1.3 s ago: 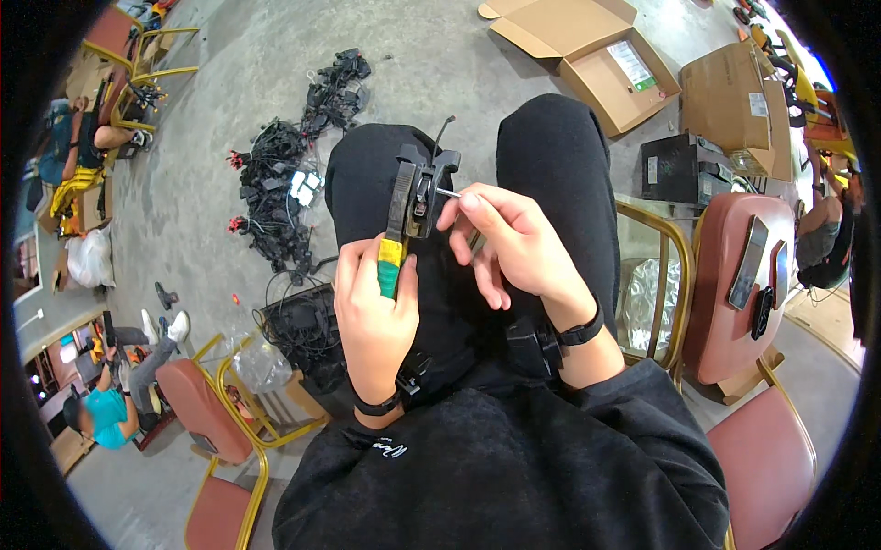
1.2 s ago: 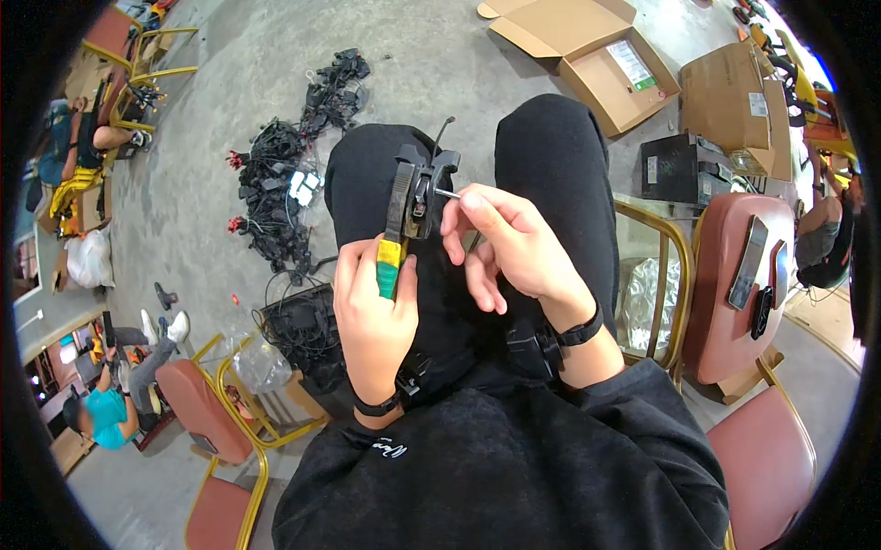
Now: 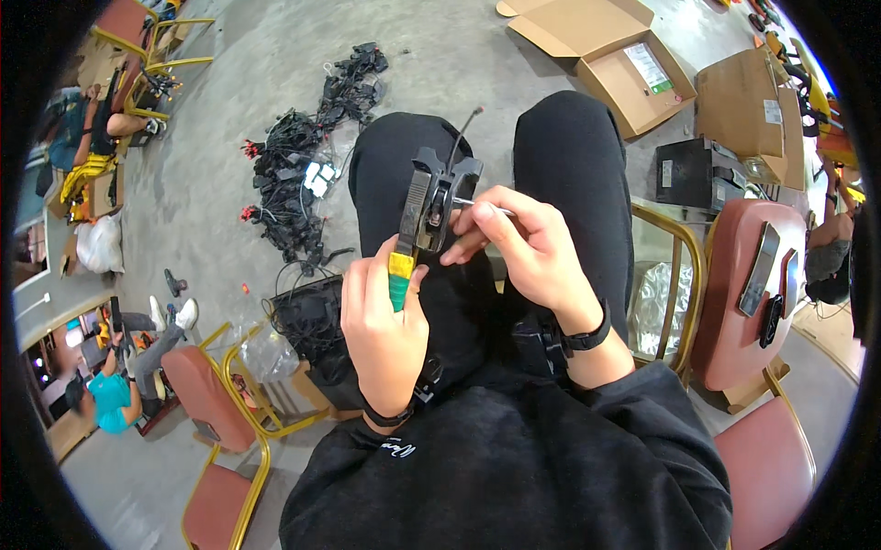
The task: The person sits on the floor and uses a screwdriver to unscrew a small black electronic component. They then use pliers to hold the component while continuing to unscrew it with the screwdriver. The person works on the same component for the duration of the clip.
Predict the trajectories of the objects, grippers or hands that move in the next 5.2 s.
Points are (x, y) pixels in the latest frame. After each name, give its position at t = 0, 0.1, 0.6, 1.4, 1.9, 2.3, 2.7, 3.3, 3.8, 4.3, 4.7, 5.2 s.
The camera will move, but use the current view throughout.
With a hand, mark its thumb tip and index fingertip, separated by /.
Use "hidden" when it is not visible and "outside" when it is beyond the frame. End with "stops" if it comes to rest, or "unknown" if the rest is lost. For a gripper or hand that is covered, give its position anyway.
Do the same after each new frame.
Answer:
pliers with green and yellow handles: (405, 250) (406, 249) (408, 249) (401, 243) (401, 241) (391, 238) (391, 236) (398, 237) (394, 237) (383, 235) (387, 234) (391, 233)
black electronic component with wire: (445, 195) (446, 197) (445, 200) (434, 196) (437, 195) (424, 196) (424, 194) (430, 194) (427, 192) (415, 190) (421, 189) (424, 189)
silver L-shaped hex key: (485, 206) (486, 205) (486, 212) (470, 206) (471, 206) (473, 201) (467, 203) (476, 206) (470, 202) (474, 191) (468, 196) (474, 198)
left hand: (419, 269)/(394, 242) (420, 269)/(396, 242) (418, 272)/(396, 249) (421, 259)/(391, 242) (421, 255)/(392, 247) (417, 252)/(383, 249) (417, 252)/(382, 247) (421, 254)/(386, 248) (417, 253)/(386, 247) (413, 249)/(375, 246) (418, 249)/(381, 244) (417, 250)/(383, 246)
right hand: (471, 208)/(459, 227) (473, 204)/(456, 231) (473, 211)/(460, 233) (458, 207)/(450, 222) (464, 212)/(463, 207) (465, 208)/(468, 222) (461, 205)/(456, 232) (468, 194)/(455, 235) (459, 209)/(458, 194) (468, 208)/(460, 203) (466, 205)/(449, 216) (472, 197)/(444, 214)

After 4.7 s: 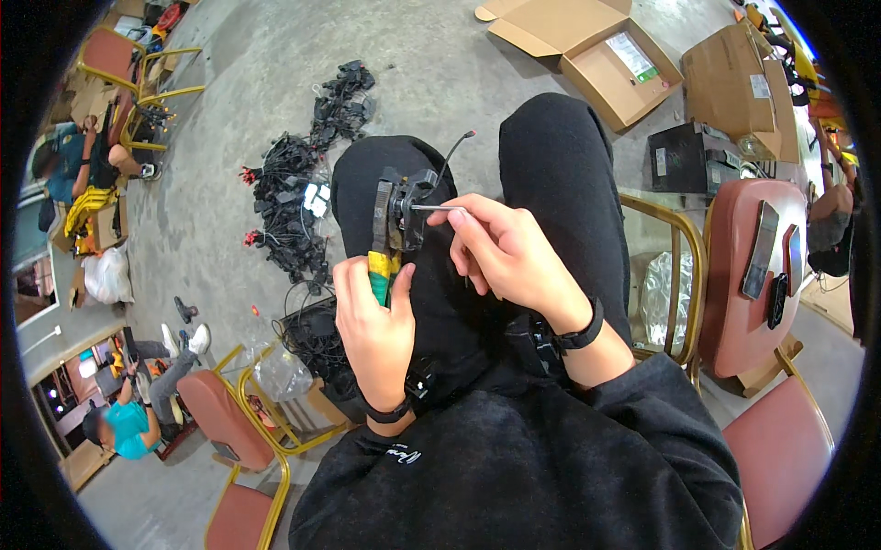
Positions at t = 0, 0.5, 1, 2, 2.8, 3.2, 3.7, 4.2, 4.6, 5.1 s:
right hand: (451, 218)/(437, 230) (456, 210)/(432, 228) (452, 216)/(429, 232) (449, 221)/(441, 200) (443, 230)/(430, 240) (449, 222)/(442, 204) (452, 220)/(435, 234) (452, 211)/(429, 235) (452, 211)/(427, 233) (447, 224)/(439, 204)

